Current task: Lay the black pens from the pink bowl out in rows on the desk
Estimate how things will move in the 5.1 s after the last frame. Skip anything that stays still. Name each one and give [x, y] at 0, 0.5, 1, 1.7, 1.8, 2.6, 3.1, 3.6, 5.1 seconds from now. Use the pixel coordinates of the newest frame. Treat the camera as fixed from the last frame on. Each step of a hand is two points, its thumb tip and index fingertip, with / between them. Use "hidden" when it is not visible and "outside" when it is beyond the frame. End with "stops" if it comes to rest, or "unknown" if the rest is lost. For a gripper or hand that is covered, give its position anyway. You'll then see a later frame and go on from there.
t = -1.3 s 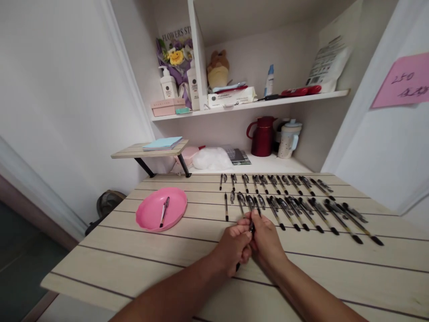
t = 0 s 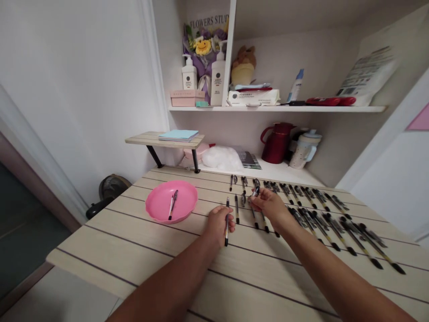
clear and black pen cap: [255, 191] [246, 188] [251, 190] hidden hidden hidden [230, 198] stops
right hand: [249, 199]/[252, 195] [247, 185]/[248, 184] [250, 188]/[252, 188] [232, 200]/[230, 198] [232, 201]/[231, 199] [238, 194]/[236, 203] [237, 214]/[238, 212] [238, 213]/[239, 214] [230, 197]/[231, 203]

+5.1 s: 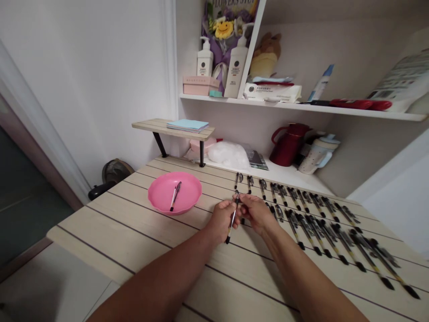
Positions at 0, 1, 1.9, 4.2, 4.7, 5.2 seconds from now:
black pen: [233, 220] [233, 222] [225, 216] [231, 205] [239, 206] [239, 206]
black pen: [176, 196] [176, 196] [176, 196] [176, 196] [198, 199] [221, 203]
clear and black pen cap: [178, 187] [178, 187] [178, 187] [178, 187] [204, 188] [232, 189]
left hand: [239, 204]/[239, 210] [241, 207]/[242, 210] [227, 199]/[229, 202] [228, 198]/[231, 198] [188, 185]/[187, 184] [220, 207]/[217, 206]
right hand: [237, 195]/[237, 201] [238, 197]/[237, 200] [240, 200]/[244, 207] [231, 216]/[236, 224] [228, 238]/[235, 254] [247, 219]/[242, 228]

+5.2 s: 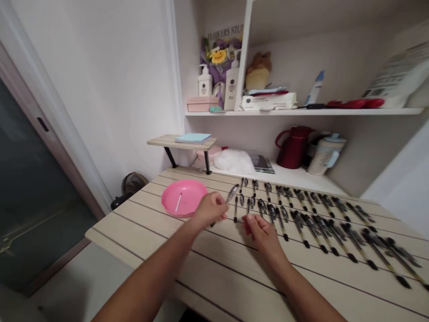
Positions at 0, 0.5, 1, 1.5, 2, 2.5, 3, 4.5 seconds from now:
black pen: [225, 204] [269, 227] [258, 237] [249, 226] [227, 204] [230, 209] [233, 211] [230, 211]
clear and black pen cap: [233, 191] [272, 219] [280, 209] [266, 213] [248, 215] [247, 183] hidden [236, 180]
right hand: [248, 217]/[245, 227] [277, 205]/[270, 211] [282, 203]/[274, 202] [265, 208]/[261, 210] [246, 221]/[244, 223] [244, 183]/[248, 187] [234, 177]/[234, 175] [232, 189]/[230, 194]

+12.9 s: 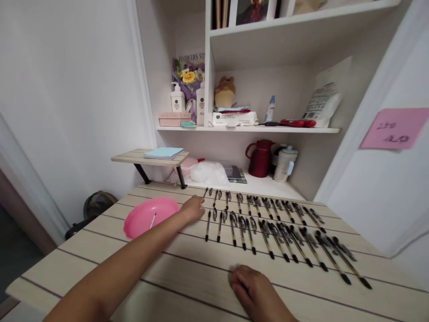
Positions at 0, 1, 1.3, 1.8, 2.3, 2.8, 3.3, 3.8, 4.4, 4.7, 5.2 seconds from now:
black pen: [349, 264] [350, 259] [353, 256] [299, 287] [304, 286] [314, 287] [314, 285] [313, 283] stops
right hand: [236, 285]/[235, 293] [352, 266]/[358, 272] [349, 263]/[349, 272] [344, 245]/[347, 256] [346, 247]/[347, 253] [364, 235]/[359, 234] [312, 246]/[310, 251] [309, 251]/[313, 262] [311, 251]/[307, 257] [316, 253]/[304, 249] [313, 256]/[311, 257]

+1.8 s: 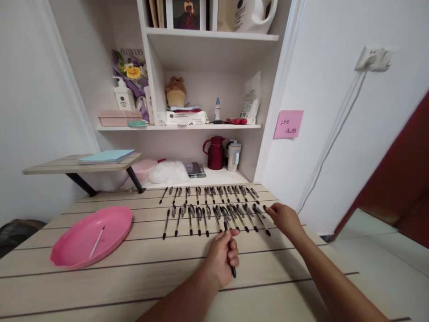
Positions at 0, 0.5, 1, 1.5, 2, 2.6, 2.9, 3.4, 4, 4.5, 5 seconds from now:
black pen: [230, 253] [233, 251] [238, 249] [238, 247] [237, 246] stops
left hand: [230, 230]/[235, 233] [233, 234]/[237, 239] [241, 236]/[243, 242] [241, 237]/[244, 243] [241, 240]/[243, 242] stops
right hand: [265, 212]/[268, 220] [269, 213]/[270, 218] [272, 201]/[272, 202] [243, 219]/[243, 223] [240, 223]/[244, 230] [241, 223]/[240, 228] [243, 223]/[238, 223] [242, 226]/[242, 228] [242, 226]/[239, 227] [264, 207]/[265, 210] [282, 212]/[281, 211]

